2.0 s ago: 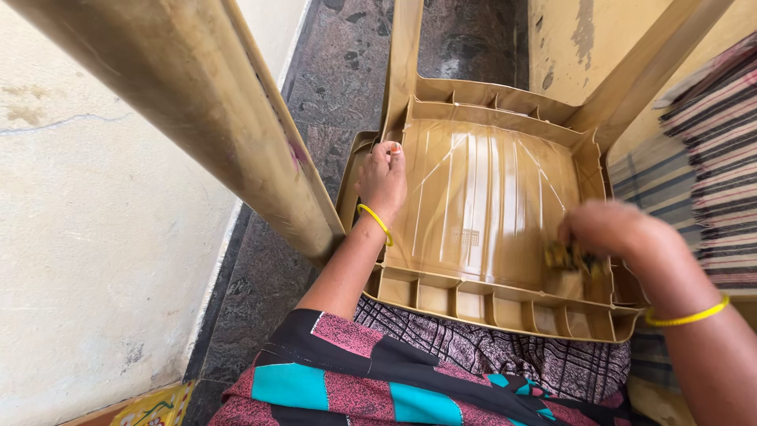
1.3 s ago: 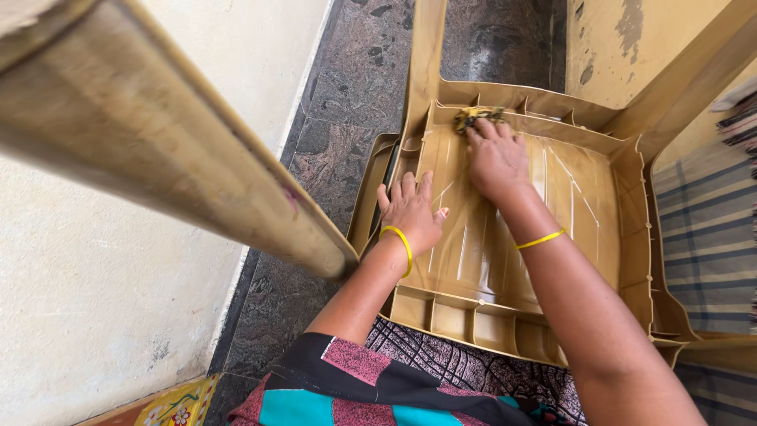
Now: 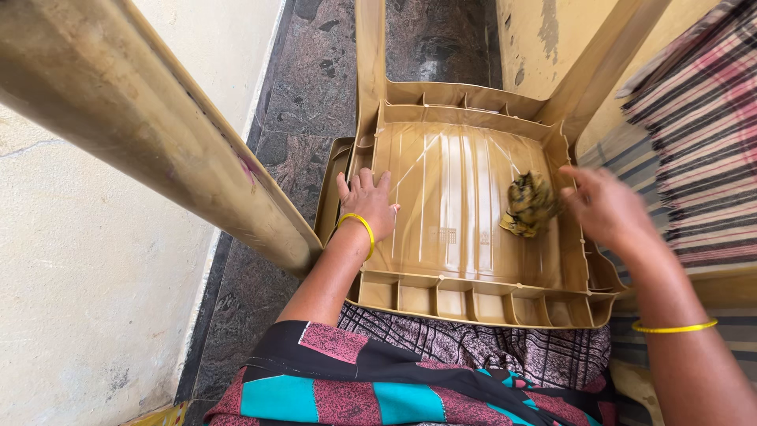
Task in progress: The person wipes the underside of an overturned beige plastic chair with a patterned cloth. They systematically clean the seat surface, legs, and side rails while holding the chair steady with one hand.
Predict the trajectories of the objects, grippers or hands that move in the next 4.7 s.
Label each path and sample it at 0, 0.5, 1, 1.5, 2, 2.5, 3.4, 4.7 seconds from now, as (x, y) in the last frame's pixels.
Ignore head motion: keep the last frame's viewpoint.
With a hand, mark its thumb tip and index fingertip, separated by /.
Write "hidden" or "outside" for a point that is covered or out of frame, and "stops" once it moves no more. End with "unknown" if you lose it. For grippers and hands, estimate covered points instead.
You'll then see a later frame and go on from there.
yellow and black patterned cloth: (529, 205) (397, 243) (538, 248) (497, 187) (408, 198) (540, 169) (384, 260) (591, 137)
left hand: (395, 208)/(384, 173) (389, 170)/(367, 143) (391, 167)/(368, 142) (402, 170)/(380, 145) (400, 173)/(381, 146) (401, 176)/(383, 152) (399, 166)/(388, 143) (451, 244)/(456, 207)
right hand: (565, 198)/(568, 177) (407, 260)/(388, 236) (552, 242)/(549, 242) (527, 223)/(526, 207) (416, 221)/(407, 208) (555, 194)/(550, 193) (390, 258)/(394, 257) (594, 154)/(598, 136)

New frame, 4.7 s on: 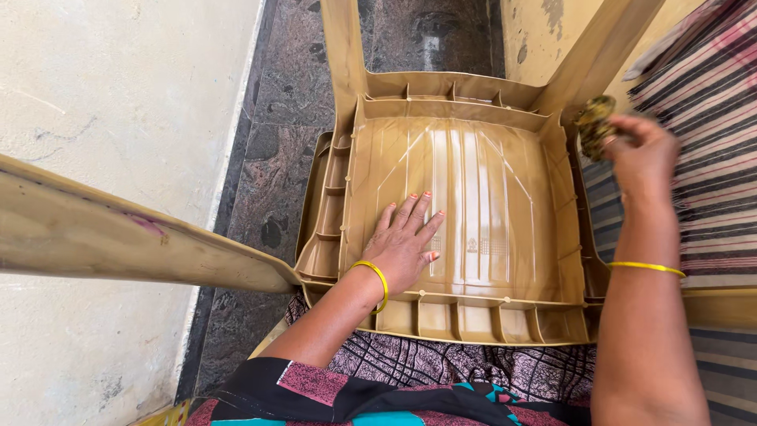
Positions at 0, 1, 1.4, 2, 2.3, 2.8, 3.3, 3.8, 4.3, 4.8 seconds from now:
yellow and black patterned cloth: (595, 125) (592, 171) (586, 180) (594, 227) (600, 258) (645, 205) (578, 64) (521, 84) (537, 103) (522, 98)
left hand: (435, 254)/(441, 213) (431, 259)/(442, 213) (428, 260)/(440, 213) (430, 263)/(442, 218) (429, 262)/(441, 217) (432, 258)/(445, 211) (433, 234)/(426, 186) (438, 229)/(429, 179) stops
right hand: (598, 146)/(603, 125) (589, 199)/(593, 174) (593, 201)/(593, 188) (595, 251)/(590, 231) (614, 284)/(606, 271) (683, 184)/(690, 169) (608, 41)/(621, 39) (516, 95)/(529, 101) (537, 97)/(557, 93) (507, 97)/(543, 107)

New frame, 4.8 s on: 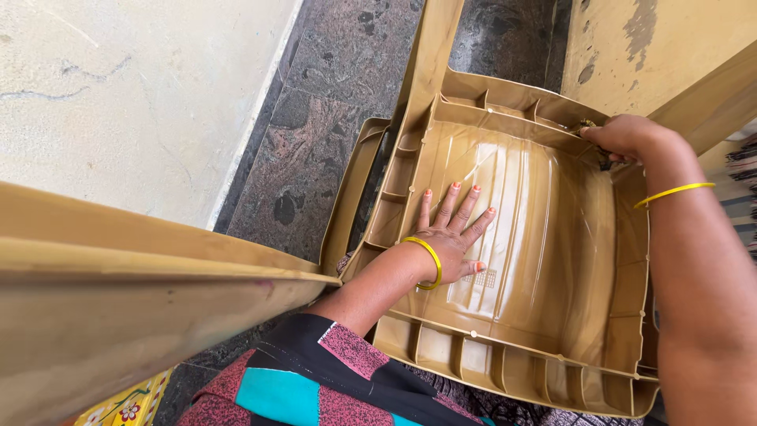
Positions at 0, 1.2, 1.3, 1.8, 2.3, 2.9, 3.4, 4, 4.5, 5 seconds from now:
yellow and black patterned cloth: (595, 140) (498, 102) (489, 103) (453, 86) (451, 57) (447, 0) (448, 82) (422, 101) (454, 95) (456, 142)
right hand: (580, 134)/(614, 155) (510, 115)/(516, 102) (512, 115)/(518, 105) (455, 88)/(462, 83) outside (437, 24)/(435, 5) (421, 128)/(427, 130) (419, 151)/(421, 149) (501, 116)/(478, 103) (449, 169)/(447, 141)

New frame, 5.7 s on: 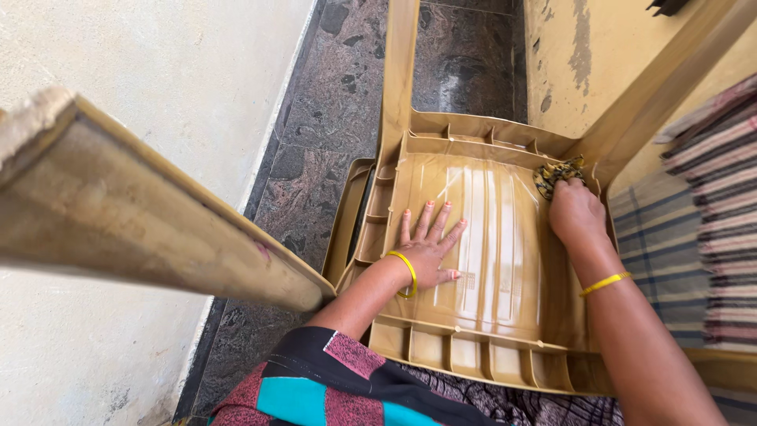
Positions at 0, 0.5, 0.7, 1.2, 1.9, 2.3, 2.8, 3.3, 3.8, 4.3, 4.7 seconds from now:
yellow and black patterned cloth: (557, 178) (557, 306) (567, 287) (542, 210) (411, 283) (557, 311) (493, 257) (542, 207) (555, 239) (538, 335) (392, 305)
left hand: (460, 277)/(464, 219) (428, 238)/(411, 195) (412, 241)/(385, 201) (408, 236)/(382, 199) (398, 212)/(386, 197) (400, 215)/(388, 199) (402, 222)/(388, 200) (406, 224)/(389, 199) (409, 227)/(391, 198) (408, 218)/(391, 197) (404, 213)/(391, 197)
right hand: (565, 196)/(561, 189) (561, 320)/(555, 313) (597, 289)/(585, 276) (502, 226)/(537, 205) (441, 311)/(414, 317) (589, 342)/(573, 349) (535, 274)/(509, 248) (549, 239)/(533, 215) (573, 264)/(569, 253) (509, 329)/(524, 330) (414, 320)/(399, 316)

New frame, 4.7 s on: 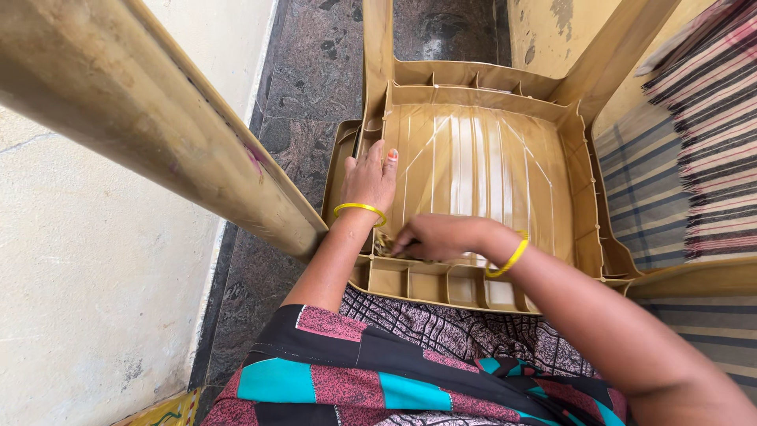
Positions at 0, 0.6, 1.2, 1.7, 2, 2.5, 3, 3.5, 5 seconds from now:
yellow and black patterned cloth: (388, 245) (552, 265) (377, 118) (352, 124) (355, 131) (398, 158) (447, 188) (481, 181) hidden
left hand: (394, 154)/(380, 141) (394, 157)/(380, 141) (323, 122)/(317, 99) (329, 124)/(323, 106) (326, 125)/(325, 105) (326, 127)/(330, 109) (337, 127)/(340, 108) (403, 152)/(392, 128) (462, 235)/(476, 196)
right hand: (410, 257)/(396, 256) (568, 264)/(550, 268) (382, 140)/(375, 111) (350, 159)/(359, 156) (357, 153)/(364, 153) (348, 207)/(353, 197) (476, 166)/(467, 146) (499, 201)/(485, 182) (593, 151)/(583, 137)

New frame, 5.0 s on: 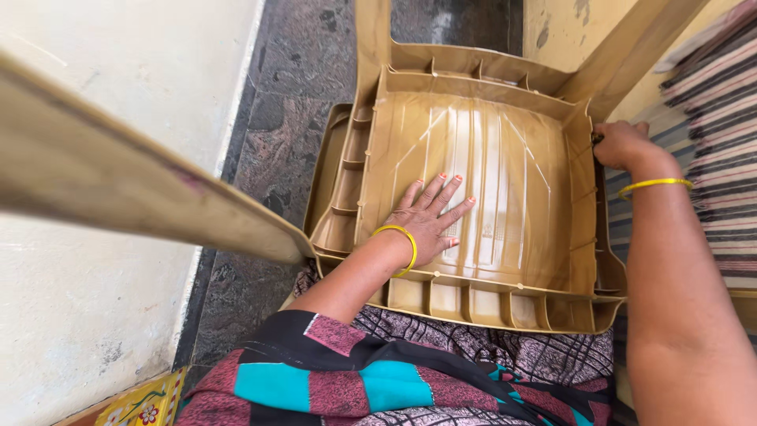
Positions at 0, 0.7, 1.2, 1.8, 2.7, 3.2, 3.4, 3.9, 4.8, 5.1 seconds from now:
yellow and black patterned cloth: hidden hidden (601, 230) (623, 234) (660, 240) (587, 161) (559, 152) (550, 123) (385, 246) (530, 186)
left hand: (456, 240)/(473, 198) (459, 241)/(476, 199) (456, 241)/(472, 199) (457, 242)/(473, 200) (460, 243)/(475, 200) (458, 239)/(475, 197) (457, 238)/(474, 196) (457, 239)/(475, 197) (394, 135)/(402, 114) (422, 156)/(423, 130)
right hand: (602, 148)/(592, 131) (614, 185)/(596, 166) (608, 249)/(606, 214) (606, 240)/(599, 202) (716, 221)/(694, 213) (651, 161)/(643, 148) (561, 192)/(552, 148) (564, 143)/(560, 128) (398, 248)/(388, 233) (562, 189)/(569, 154)

